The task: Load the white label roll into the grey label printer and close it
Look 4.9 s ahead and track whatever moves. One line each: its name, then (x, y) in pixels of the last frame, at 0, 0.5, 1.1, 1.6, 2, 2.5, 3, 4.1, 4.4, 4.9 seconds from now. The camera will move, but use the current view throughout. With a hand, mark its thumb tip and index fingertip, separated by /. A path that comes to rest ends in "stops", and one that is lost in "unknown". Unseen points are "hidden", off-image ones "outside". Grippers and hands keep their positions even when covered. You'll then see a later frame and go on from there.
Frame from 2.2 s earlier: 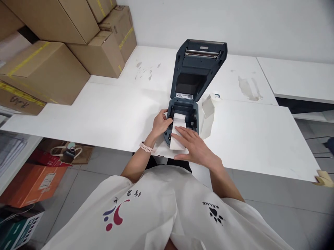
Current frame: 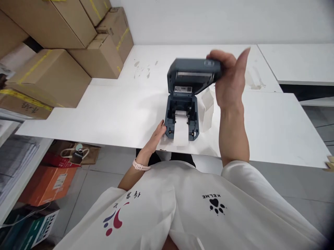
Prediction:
grey label printer: (183, 99) (184, 113) (183, 113) (183, 113) (186, 109) (183, 95) (183, 94) (182, 95) (180, 95) (181, 87)
small white label roll: (181, 115) (181, 115) (181, 115) (181, 115) (181, 115) (181, 115) (181, 116) (216, 109) stops
large white label roll: (214, 89) (214, 89) (214, 89) (214, 89) (214, 89) (214, 89) (214, 89) (214, 89) (213, 86) (184, 101)
left hand: (165, 125)/(164, 119) (174, 123)/(171, 118) (175, 140)/(175, 151) (180, 141)/(178, 152) (154, 128)/(161, 126) (174, 113)/(168, 99) (169, 116)/(165, 97) (170, 114)/(164, 99) stops
right hand: (246, 48)/(205, 55) (191, 125)/(204, 108) (190, 124)/(199, 108) (186, 120)/(202, 99) (205, 126)/(206, 110) (200, 87)/(200, 76) (178, 118)/(172, 115) (224, 100)/(227, 85) (209, 92)/(207, 88) (187, 111)/(181, 98)

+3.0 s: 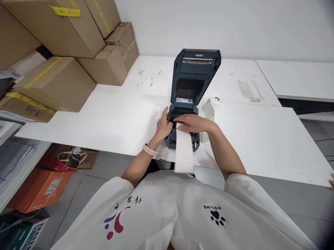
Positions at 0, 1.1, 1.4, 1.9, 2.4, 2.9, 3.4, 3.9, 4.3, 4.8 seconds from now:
grey label printer: (185, 105) (184, 106) (182, 105) (184, 98) (182, 102) (182, 105) (182, 105) (183, 104) (183, 106) (184, 122)
small white label roll: (182, 126) (218, 119) stops
large white label roll: (215, 101) (215, 101) (215, 98) (186, 112) (180, 119) (182, 119) stops
left hand: (171, 125)/(167, 107) (172, 123)/(166, 108) (171, 123)/(163, 109) (171, 125)/(164, 109) (172, 125)/(166, 109) (171, 125)/(166, 109) (172, 122)/(169, 110) (180, 135)/(167, 122) (175, 135)/(163, 122) (174, 133)/(166, 124)
right hand: (179, 128)/(173, 124) (225, 112)/(228, 97) (211, 103)/(209, 99) (189, 122)/(183, 108) (178, 124)/(175, 113) (180, 146)/(176, 140) (178, 146)/(176, 140) (216, 98)/(217, 86) (250, 72)/(208, 78) (194, 136)/(205, 120)

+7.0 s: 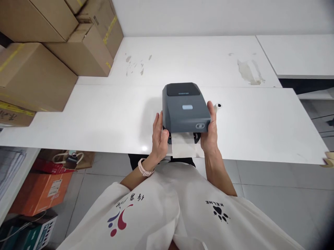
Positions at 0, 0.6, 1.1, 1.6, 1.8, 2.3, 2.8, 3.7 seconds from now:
grey label printer: (185, 111) (178, 93) stops
small white label roll: (218, 106) (218, 106) (218, 106) (218, 106) (218, 106) (215, 104) (177, 112) (178, 115)
large white label roll: (179, 109) (179, 109) (176, 110) (214, 86) (210, 91) stops
left hand: (164, 128)/(162, 111) (169, 118)/(169, 106) (167, 118)/(170, 108) (168, 118)/(168, 106) (168, 119)/(170, 107) (167, 119)/(169, 107) (168, 118)/(169, 106) (175, 115)/(169, 104)
right hand: (211, 122)/(208, 100) (205, 52)/(220, 22) (176, 119)/(168, 102) (209, 96)/(213, 80) (215, 93)/(216, 82) (213, 110)/(204, 105) (178, 116)/(173, 112) (180, 145)/(174, 133)

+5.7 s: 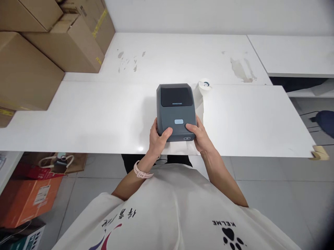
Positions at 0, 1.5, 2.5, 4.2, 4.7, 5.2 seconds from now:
grey label printer: (176, 112) (179, 110) (173, 90) stops
small white label roll: hidden hidden (172, 111) hidden hidden (212, 105)
large white label roll: (204, 87) (204, 87) (204, 87) hidden (172, 106) (173, 107)
left hand: (173, 126)/(168, 117) (154, 125)/(156, 109) (165, 112)/(157, 92) stops
right hand: (185, 124)/(186, 109) (205, 115)/(199, 98) (171, 106)/(168, 106) unknown

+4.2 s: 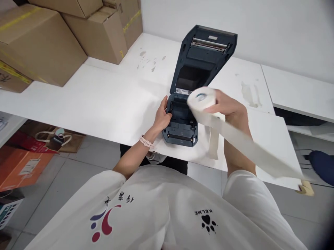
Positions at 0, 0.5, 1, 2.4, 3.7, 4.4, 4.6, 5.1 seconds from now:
grey label printer: (184, 96) (183, 96) (184, 96) (186, 98) (185, 116) (185, 117) (185, 115) (188, 117)
left hand: (172, 115)/(168, 95) (172, 115)/(168, 95) (173, 114)/(170, 96) (178, 138)/(165, 117) (165, 134)/(162, 131) (163, 137)/(162, 143) (167, 133)/(163, 119) (163, 130)/(167, 114)

